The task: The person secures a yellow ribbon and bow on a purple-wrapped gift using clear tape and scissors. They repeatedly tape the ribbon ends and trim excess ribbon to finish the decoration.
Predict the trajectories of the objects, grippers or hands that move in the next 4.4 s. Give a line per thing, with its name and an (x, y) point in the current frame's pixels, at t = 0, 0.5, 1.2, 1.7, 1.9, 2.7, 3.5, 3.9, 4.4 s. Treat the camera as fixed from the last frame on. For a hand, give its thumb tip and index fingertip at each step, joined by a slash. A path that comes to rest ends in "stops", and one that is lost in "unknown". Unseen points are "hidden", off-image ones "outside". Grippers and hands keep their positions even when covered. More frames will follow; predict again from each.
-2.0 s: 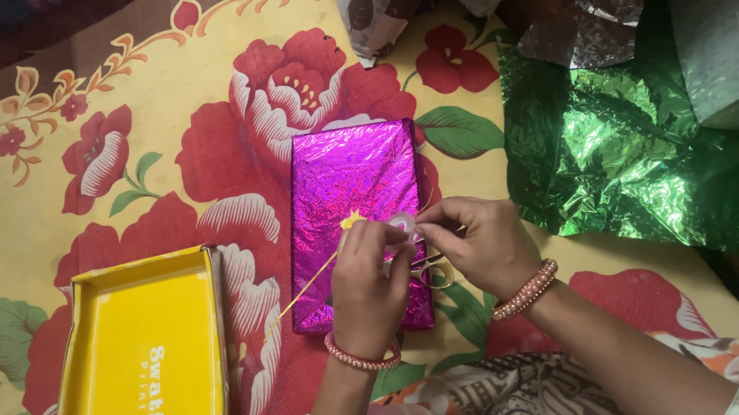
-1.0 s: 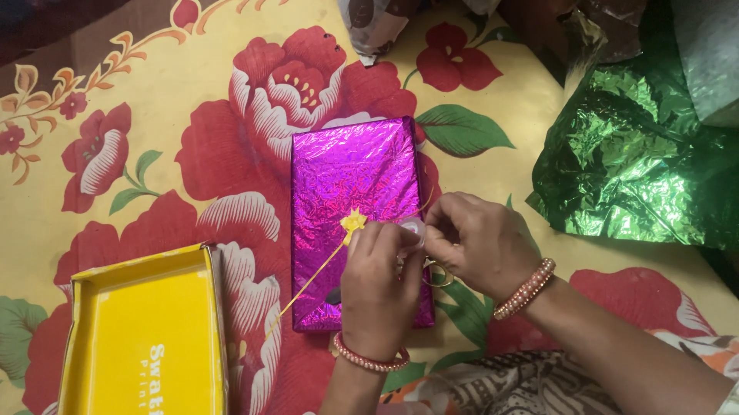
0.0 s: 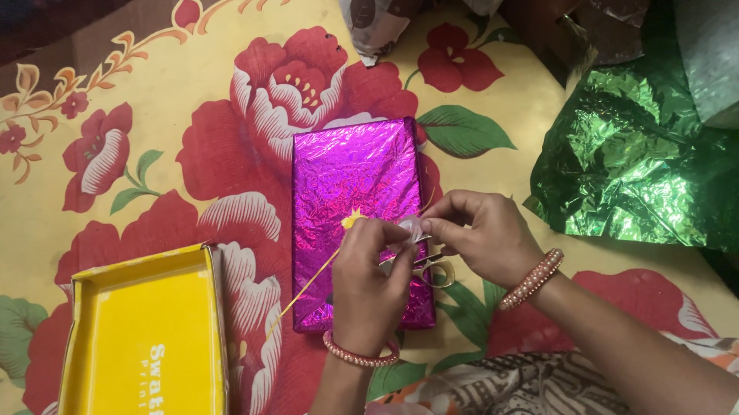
clear tape roll: (410, 229) (408, 222) (388, 191) (388, 191) (385, 191) (395, 233) (399, 240) (404, 242) (412, 238)
left hand: (411, 245)/(398, 238) (389, 238)/(382, 225) (410, 241)/(400, 237) (369, 223)/(358, 207) (383, 209)/(363, 172) (405, 251)/(354, 204) (391, 234)/(391, 238) (386, 232)/(385, 235) (392, 234)/(385, 235)
right hand: (428, 223)/(427, 223) (433, 217)/(433, 216) (437, 216)/(440, 213) (433, 231)/(436, 225) (430, 230)/(433, 223) (410, 248)/(395, 235) (412, 245)/(420, 247) (414, 251)/(418, 235) (414, 249)/(413, 231)

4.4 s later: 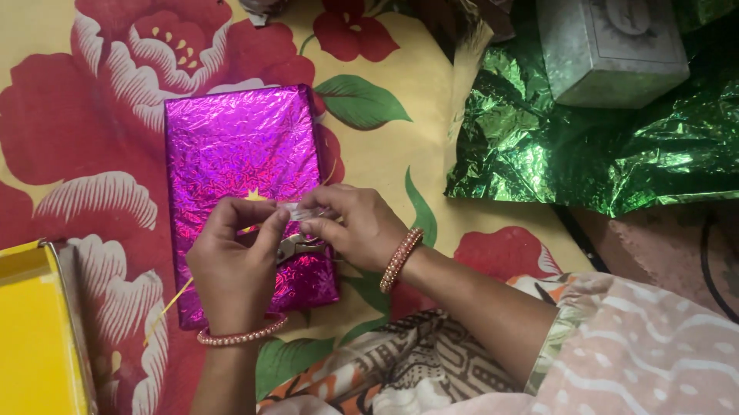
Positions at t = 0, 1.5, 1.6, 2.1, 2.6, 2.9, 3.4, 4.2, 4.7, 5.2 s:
clear tape roll: (299, 212) (209, 186) (189, 191) (202, 207) (213, 210) (214, 202) (219, 186) (234, 225) (214, 221) (191, 216)
metal scissors: (294, 247) (306, 240) (303, 239) (272, 246) (255, 274) (259, 268) (265, 257) (272, 256) (281, 257) (301, 240)
left hand: (280, 210)/(272, 212) (191, 193)/(178, 212) (172, 196)/(159, 212) (186, 216)/(181, 229) (192, 212)/(186, 226) (198, 216)/(195, 227) (195, 208)/(196, 215) (205, 209)/(210, 213) (203, 208)/(194, 217) (186, 205)/(180, 213)
right hand: (306, 226)/(305, 206) (324, 269)/(327, 234) (314, 275)/(325, 235) (279, 253)/(304, 274) (277, 277)/(298, 304) (279, 268)/(298, 296) (287, 248)/(295, 279) (284, 261)/(307, 289) (282, 277)/(310, 276) (299, 268)/(329, 255)

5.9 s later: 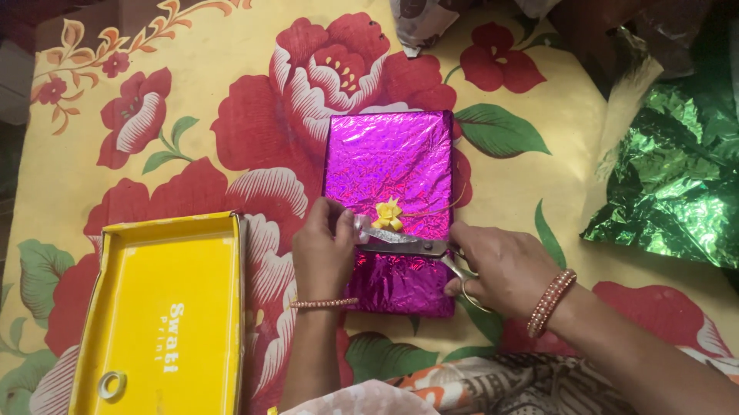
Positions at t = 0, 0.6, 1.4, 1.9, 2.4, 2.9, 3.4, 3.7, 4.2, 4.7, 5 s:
clear tape roll: (360, 228) (367, 243) (373, 249) (367, 259) (361, 276) (360, 287) (359, 297) stops
metal scissors: (432, 247) (431, 240) (433, 241) (434, 246) (425, 254) (420, 266) (413, 253) (416, 262) stops
left hand: (347, 210)/(340, 215) (358, 214)/(356, 220) (361, 218)/(358, 224) (358, 217)/(355, 223) (356, 219)/(348, 211) (365, 220)/(356, 222) (344, 214)/(328, 206) (331, 210)/(315, 202) (347, 218)/(331, 206) (369, 222)/(378, 209) (387, 208)/(391, 203)
right hand: (446, 293)/(455, 244) (465, 263)/(452, 231) (465, 264)/(462, 240) (467, 257)/(458, 236) (456, 258)/(451, 247) (452, 270)/(451, 255) (446, 275)/(433, 248) (449, 228)/(451, 220) (440, 194)/(451, 199) (434, 178)/(443, 171) (431, 177)/(443, 171)

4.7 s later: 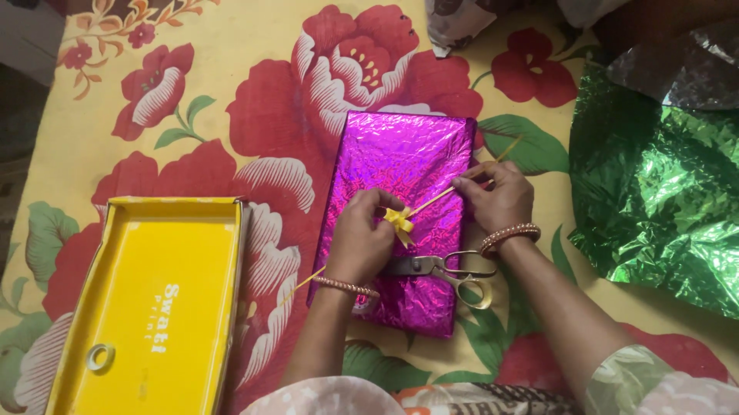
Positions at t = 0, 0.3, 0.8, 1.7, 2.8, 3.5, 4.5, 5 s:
clear tape roll: (364, 301) (364, 301) (364, 301) hidden hidden (376, 300) (344, 293) (380, 275)
yellow ribbon bow with long tails: (400, 222) (404, 216) (411, 209) (407, 214) (402, 223) stops
left hand: (385, 220)/(395, 209) (405, 208)/(409, 204) (416, 205)/(415, 203) (423, 207)/(391, 185) (400, 236)/(396, 213) (378, 300)/(352, 269) (376, 291)/(334, 259) (402, 290)/(369, 263)
right hand: (456, 183)/(466, 177) (453, 182)/(465, 176) (453, 180)/(466, 176) (452, 181)/(466, 178) (432, 210)/(433, 161) (428, 229)/(437, 159) (415, 266)/(408, 249) (414, 257)/(409, 250)

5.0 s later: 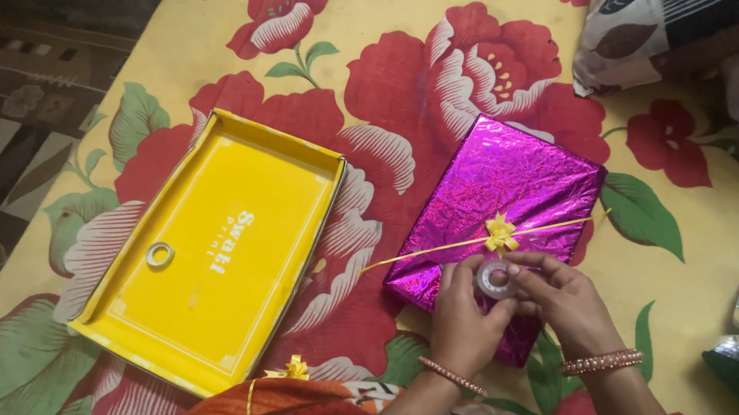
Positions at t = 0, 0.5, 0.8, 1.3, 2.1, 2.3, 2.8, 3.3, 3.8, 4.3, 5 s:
clear tape roll: (497, 278) (509, 283) (513, 281) (505, 273) (496, 279) (498, 280) (491, 276) (484, 271) (476, 269) (471, 272) (473, 291)
metal scissors: (496, 281) (496, 281) (496, 281) hidden hidden hidden hidden hidden hidden hidden (516, 284)
left hand: (514, 301)/(481, 262) (501, 291)/(499, 260) (500, 286)/(499, 261) (495, 279)/(483, 262) (484, 282)/(489, 266) (485, 283)/(489, 266) (480, 274)/(480, 258) (477, 268)/(475, 265) (468, 265)/(462, 265) (462, 262)/(459, 258) (456, 260)/(450, 254)
right hand: (518, 272)/(509, 262) (524, 267)/(507, 264) (529, 267)/(509, 263) (532, 268)/(521, 254) (517, 277)/(502, 277) (518, 276)/(504, 277) (517, 281)/(498, 274) (501, 276)/(494, 270) (482, 278)/(487, 275) (483, 282)/(490, 278) (526, 310)/(524, 288)

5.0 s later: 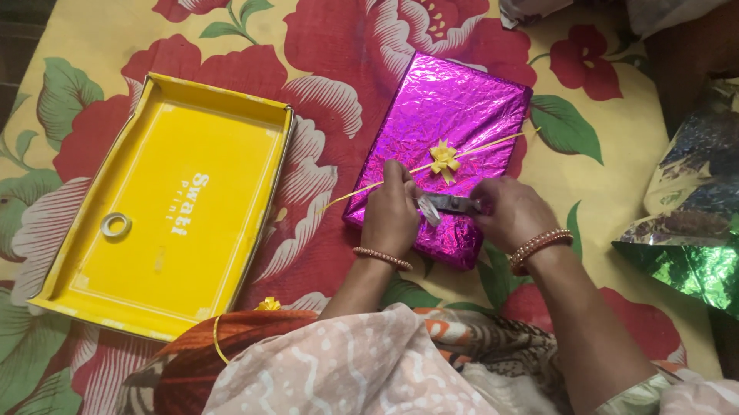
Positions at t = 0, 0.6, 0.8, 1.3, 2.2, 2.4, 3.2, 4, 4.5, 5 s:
clear tape roll: (428, 210) (419, 207) (414, 204) (415, 205) (420, 212) (421, 213) (404, 254) stops
metal scissors: (468, 206) (478, 207) (486, 201) (493, 199) (481, 199) (480, 200) (475, 202) (469, 200) stops
left hand: (409, 182)/(403, 177) (405, 176)/(399, 173) (407, 179)/(398, 174) (408, 180)/(398, 174) (412, 181)/(405, 176) (413, 181)/(406, 177) (388, 182)/(377, 181) (408, 182)/(397, 180) (414, 173)/(411, 165) (423, 172)/(416, 163)
right hand: (475, 218)/(472, 200) (506, 222)/(489, 199) (514, 223)/(501, 195) (518, 232)/(507, 189) (509, 224)/(493, 192) (510, 223)/(494, 194) (504, 221)/(487, 193) (452, 188)/(449, 173) (456, 197)/(445, 170) (456, 196)/(444, 169)

